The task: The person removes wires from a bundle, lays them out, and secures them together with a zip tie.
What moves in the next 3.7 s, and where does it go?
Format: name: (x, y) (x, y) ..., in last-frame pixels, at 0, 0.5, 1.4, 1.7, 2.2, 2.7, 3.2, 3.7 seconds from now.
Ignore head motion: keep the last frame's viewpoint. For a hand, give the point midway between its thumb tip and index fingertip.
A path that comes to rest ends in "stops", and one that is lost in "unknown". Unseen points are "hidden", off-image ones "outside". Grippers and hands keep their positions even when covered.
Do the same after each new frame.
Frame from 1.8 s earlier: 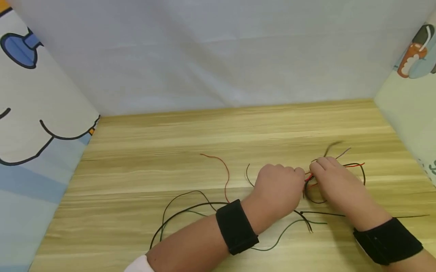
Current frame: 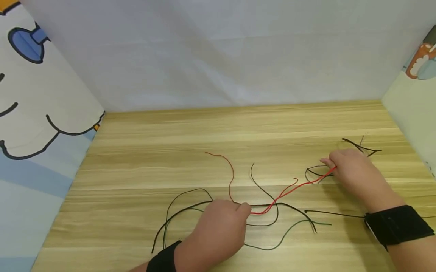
thick red wire: (315, 181) (286, 183) (223, 157) (239, 174) (239, 175) (242, 190) (234, 194) (235, 199)
medium black wire: (364, 147) (379, 146) (382, 144) (383, 144) (370, 158) (359, 178) stops
thin purple wire: (311, 174) (325, 184) (322, 180) (321, 179) (359, 159) (343, 180) stops
thick black cable: (259, 206) (259, 206) (259, 206) (259, 206) (259, 206) (233, 201) (229, 201) (231, 206)
thin green wire: (249, 246) (249, 246) (249, 246) (249, 246) (249, 246) (226, 230) (226, 229) (224, 217)
thin red wire: (230, 192) (230, 192) (230, 192) (230, 192) (230, 192) (229, 195) (228, 196) (225, 210)
thin black wire: (252, 225) (252, 225) (252, 225) (252, 225) (252, 225) (232, 220) (231, 221) (236, 224)
left hand: (235, 214) (209, 212) (162, 198) (164, 202) (166, 209) (164, 213) (209, 203) (208, 197)
right hand: (321, 164) (330, 167) unknown

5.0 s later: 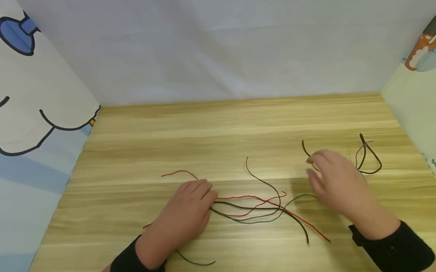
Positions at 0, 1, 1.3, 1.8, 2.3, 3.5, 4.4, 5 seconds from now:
medium black wire: (371, 172) (351, 165) (375, 152) (381, 155) (372, 166) (350, 168) (299, 207) (281, 202)
thin purple wire: (358, 154) (358, 154) (323, 160) (324, 162) (360, 161) (353, 194) (345, 261) (319, 225)

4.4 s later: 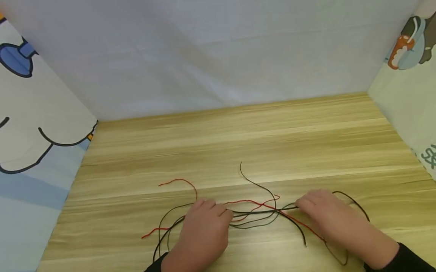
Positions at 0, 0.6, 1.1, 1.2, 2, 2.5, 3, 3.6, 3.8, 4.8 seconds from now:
medium black wire: (293, 208) (275, 204) (271, 199) (268, 198) (249, 194) (248, 188) (250, 189) (241, 183) stops
thin purple wire: (338, 258) (313, 225) (316, 225) (316, 225) (316, 225) (316, 225) (315, 224) (327, 225) (328, 224) (333, 206)
left hand: (222, 215) (191, 225) (171, 223) (167, 222) (147, 218) (151, 211) (158, 213) (166, 214) (168, 214) (235, 206)
right hand: (293, 206) (297, 193) (302, 188) (304, 188) (321, 181) (310, 180) (313, 199) (319, 205) (318, 201) (268, 212)

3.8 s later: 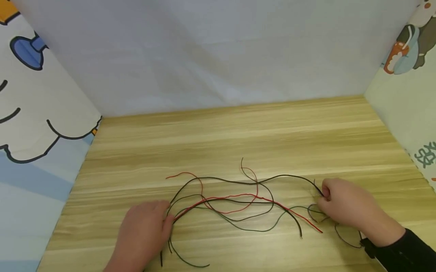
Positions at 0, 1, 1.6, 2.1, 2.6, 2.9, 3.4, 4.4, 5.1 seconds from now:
thick red wire: (236, 196) (236, 196) (236, 196) (236, 196) (236, 196) (236, 196) (236, 196) (236, 196) (233, 179)
medium black wire: (249, 184) (249, 184) (249, 184) (249, 184) (249, 184) (249, 184) (249, 184) (249, 184) (242, 162)
thin purple wire: (326, 218) (331, 199) (253, 200) (234, 190) (232, 190) (231, 188) (230, 187) (224, 166) (230, 161)
thick black cable: (229, 200) (229, 200) (229, 200) (229, 200) (229, 200) (229, 200) (229, 200) (229, 200) (227, 185)
thin green wire: (224, 219) (224, 219) (224, 219) (224, 219) (224, 219) (224, 219) (224, 219) (224, 219) (220, 202)
thin red wire: (221, 212) (221, 212) (221, 212) (221, 212) (221, 212) (221, 212) (221, 212) (221, 212) (225, 202)
thin black wire: (235, 221) (235, 221) (235, 221) (235, 221) (235, 221) (235, 221) (235, 221) (235, 221) (238, 208)
left hand: (171, 207) (238, 199) (225, 201) (170, 200) (158, 202) (152, 203) (136, 203) (150, 194) (190, 220)
right hand: (316, 196) (269, 205) (262, 199) (286, 185) (290, 181) (300, 179) (309, 178) (277, 184) (273, 183)

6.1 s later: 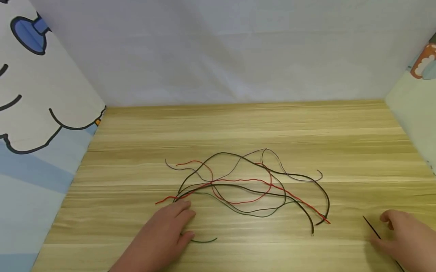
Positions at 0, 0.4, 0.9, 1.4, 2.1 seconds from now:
medium black wire: (255, 164) (255, 164) (255, 164) (255, 164) (245, 175)
thin purple wire: (240, 159) (240, 159) (240, 159) (240, 159) (280, 157)
thin green wire: (227, 206) (227, 206) (227, 206) (236, 212) (237, 197)
thin red wire: (231, 202) (231, 202) (231, 202) (234, 203) (238, 195)
thin black wire: (244, 212) (244, 212) (244, 212) (247, 212) (245, 198)
black zip tie: (387, 249) (371, 243) (380, 244) (373, 231) (365, 219)
left hand: (193, 217) (194, 220) (201, 215) (229, 183) (226, 186)
right hand: (362, 225) (357, 236) (339, 198) (295, 173) (246, 184)

